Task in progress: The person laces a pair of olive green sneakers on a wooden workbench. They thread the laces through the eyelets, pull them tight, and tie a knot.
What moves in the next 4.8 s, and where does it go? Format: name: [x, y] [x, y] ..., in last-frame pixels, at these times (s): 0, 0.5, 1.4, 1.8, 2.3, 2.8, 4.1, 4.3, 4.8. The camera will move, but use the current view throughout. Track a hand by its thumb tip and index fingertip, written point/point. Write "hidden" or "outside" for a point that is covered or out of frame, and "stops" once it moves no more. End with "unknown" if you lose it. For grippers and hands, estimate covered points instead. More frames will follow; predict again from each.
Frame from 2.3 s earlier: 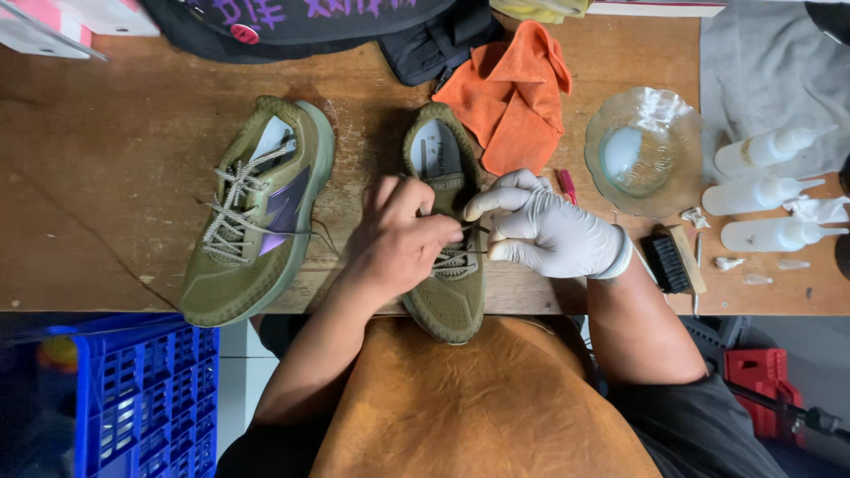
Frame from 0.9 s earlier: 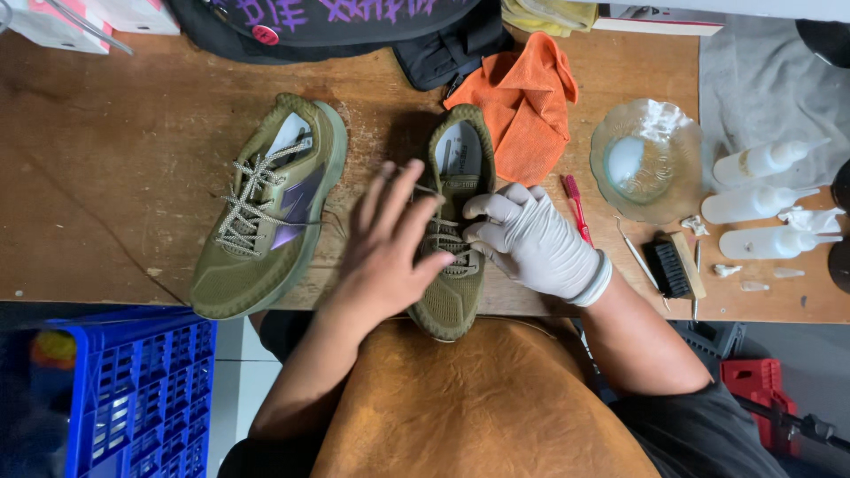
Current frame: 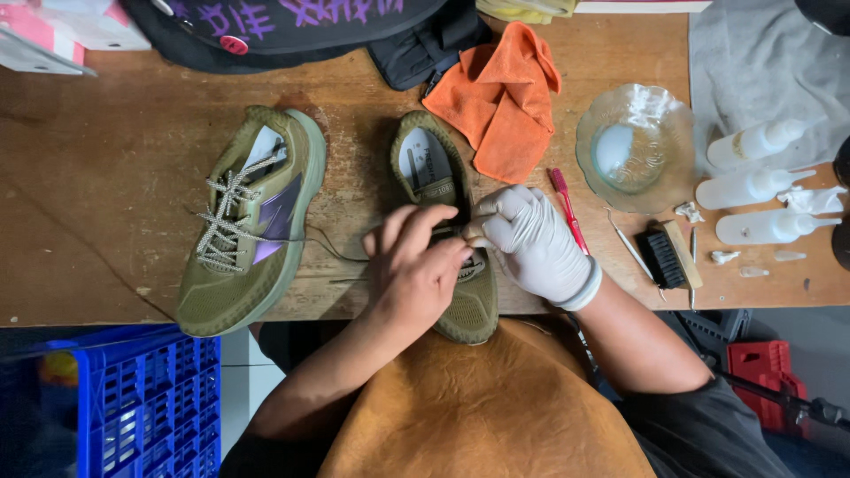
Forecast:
olive green sneaker: [445, 228] [452, 227] [452, 229] [441, 232] [440, 235] [433, 235] [466, 235] stops
olive patterned shoelace: [465, 247] [465, 244] [458, 244] [440, 252] [437, 245] [430, 241] [446, 240] [450, 244] [456, 244]
left hand: [468, 250]/[461, 244] [454, 241]/[452, 247] [443, 243]/[435, 250] [416, 269]/[405, 270] [384, 231]/[379, 231] [379, 221]/[381, 209] [207, 192]/[172, 156] [360, 212]/[370, 204] [429, 228]/[430, 223]
right hand: [467, 237]/[479, 231] [479, 236]/[480, 232] [488, 225]/[483, 230] [476, 215]/[446, 216] [470, 202]/[457, 215] [488, 230]/[446, 227] [516, 210]/[494, 226] [507, 216]/[480, 223] [475, 217]/[456, 211]

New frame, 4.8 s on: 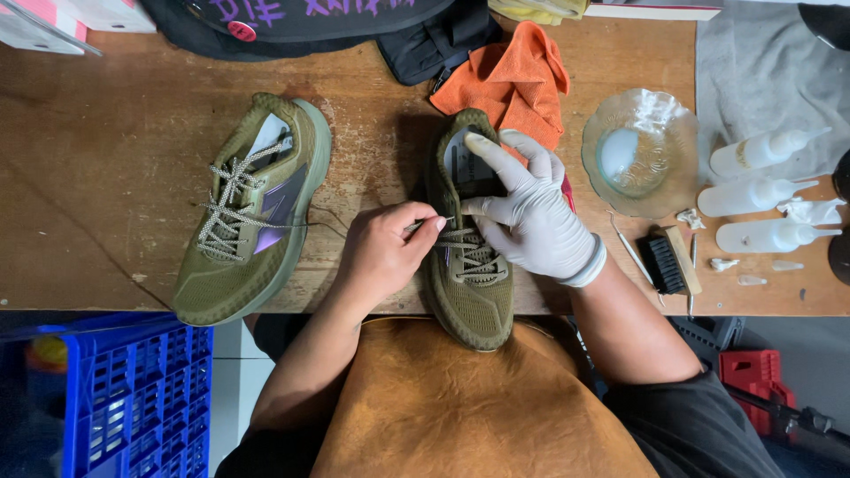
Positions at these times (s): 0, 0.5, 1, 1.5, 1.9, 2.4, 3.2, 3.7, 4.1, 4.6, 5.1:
olive green sneaker: [469, 232] [470, 230] [472, 231] [474, 226] stops
olive patterned shoelace: [461, 240] [467, 242] [469, 241] [485, 230] [491, 229] [490, 227] [491, 227] [490, 236] [488, 228] [502, 224] [492, 226]
left hand: [435, 223]/[435, 218] [446, 222]/[445, 227] [452, 215]/[443, 213] [463, 232]/[464, 228] [467, 236]/[456, 237] [456, 234]/[452, 231] [459, 222]/[452, 226] [459, 222]/[457, 221] [456, 223]/[457, 214] [480, 218]/[477, 219] [347, 226]/[354, 221]
right hand: [481, 214]/[462, 208] [472, 219]/[463, 213] [464, 226]/[460, 213] [540, 173]/[540, 167] [642, 144]/[648, 153] [544, 189]/[549, 201] [550, 210]/[579, 190] [518, 239]/[531, 235] [524, 179]/[536, 186] [640, 205]/[625, 194] [514, 196]/[515, 177]

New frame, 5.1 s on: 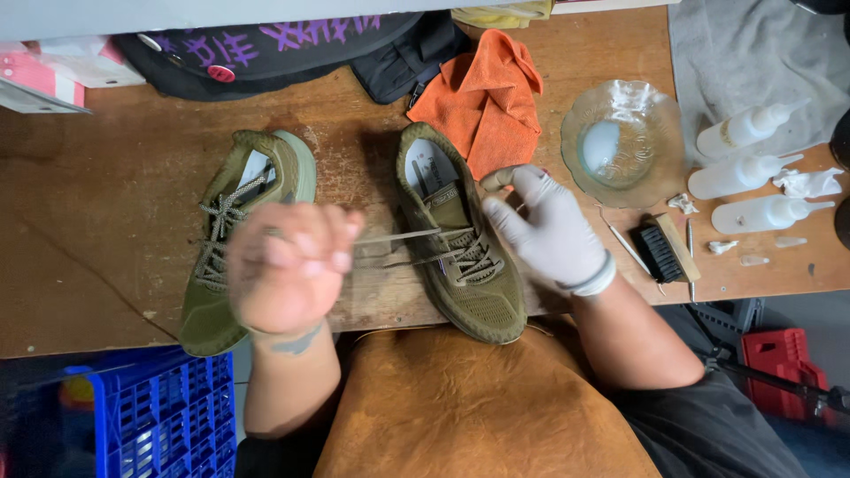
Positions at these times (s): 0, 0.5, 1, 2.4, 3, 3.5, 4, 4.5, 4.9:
left hand: [306, 256]/[312, 252] [79, 235]/[62, 187] [454, 204]/[464, 197] [459, 183]/[461, 190] [464, 185]/[465, 196] [465, 189]/[467, 195] [464, 193]/[465, 195] [465, 198]/[468, 195] [451, 207]/[453, 196]
right hand: [488, 204]/[487, 185] [480, 219]/[481, 194] [486, 215]/[488, 193] [478, 211]/[477, 182] [467, 226]/[477, 192] [468, 227]/[479, 194] [465, 226]/[476, 197] [475, 200]/[482, 196] [599, 160]/[597, 164]

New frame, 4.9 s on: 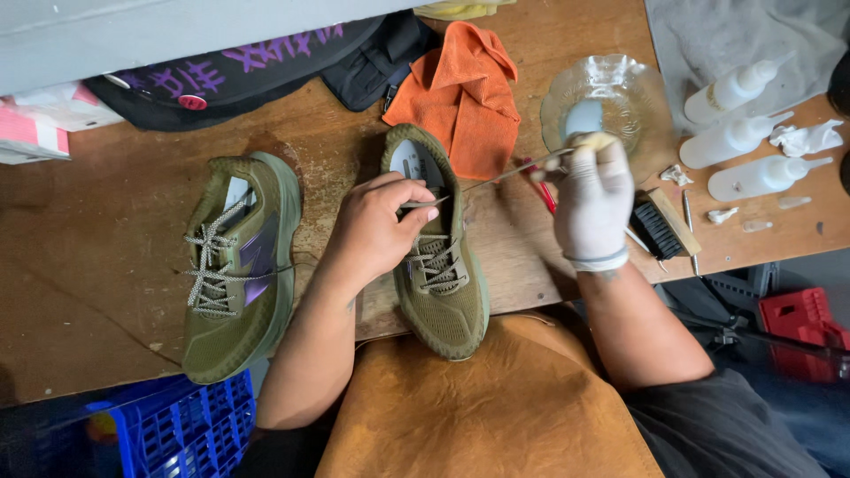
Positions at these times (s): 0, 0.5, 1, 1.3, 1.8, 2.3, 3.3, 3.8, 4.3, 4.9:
olive patterned shoelace: [442, 240] [442, 248] [441, 247] [434, 250] [427, 251] [442, 245] [446, 241] [443, 249] [439, 239] [447, 233]
left hand: [431, 211]/[431, 200] [433, 210]/[444, 189] [432, 212]/[438, 201] [433, 217]/[439, 204] [407, 224]/[417, 205] [429, 244]/[438, 228] [436, 212]/[432, 212] [440, 205]/[449, 201] [417, 199]/[433, 186] [437, 190]/[453, 189]
right hand: [576, 145]/[575, 150] [498, 233]/[482, 223] [482, 235]/[457, 215] [496, 214]/[480, 219] [431, 223]/[425, 200] [459, 191]/[455, 183] [599, 170]/[585, 167] [469, 200]/[491, 207] [513, 216]/[513, 219] [527, 222]/[504, 208]

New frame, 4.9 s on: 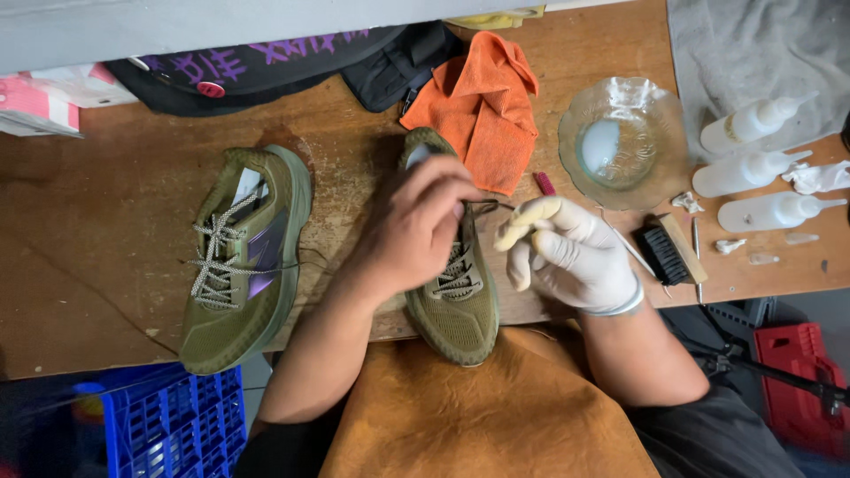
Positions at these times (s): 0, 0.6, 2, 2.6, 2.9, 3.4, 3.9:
olive patterned shoelace: [464, 242] [473, 219] [461, 254] [460, 252] [458, 259] [436, 241] [459, 258]
left hand: [457, 198]/[474, 199] [543, 308]/[537, 287] [462, 213]/[461, 208] [459, 210]/[457, 210] [447, 207]/[451, 217] [318, 207]/[313, 199] [447, 213]/[466, 197]
right hand: [546, 237]/[524, 222] [614, 211]/[637, 193] [492, 211]/[496, 212] [476, 214]/[479, 206] [455, 236]/[462, 195] [460, 244]/[459, 194] [487, 226]/[486, 191]

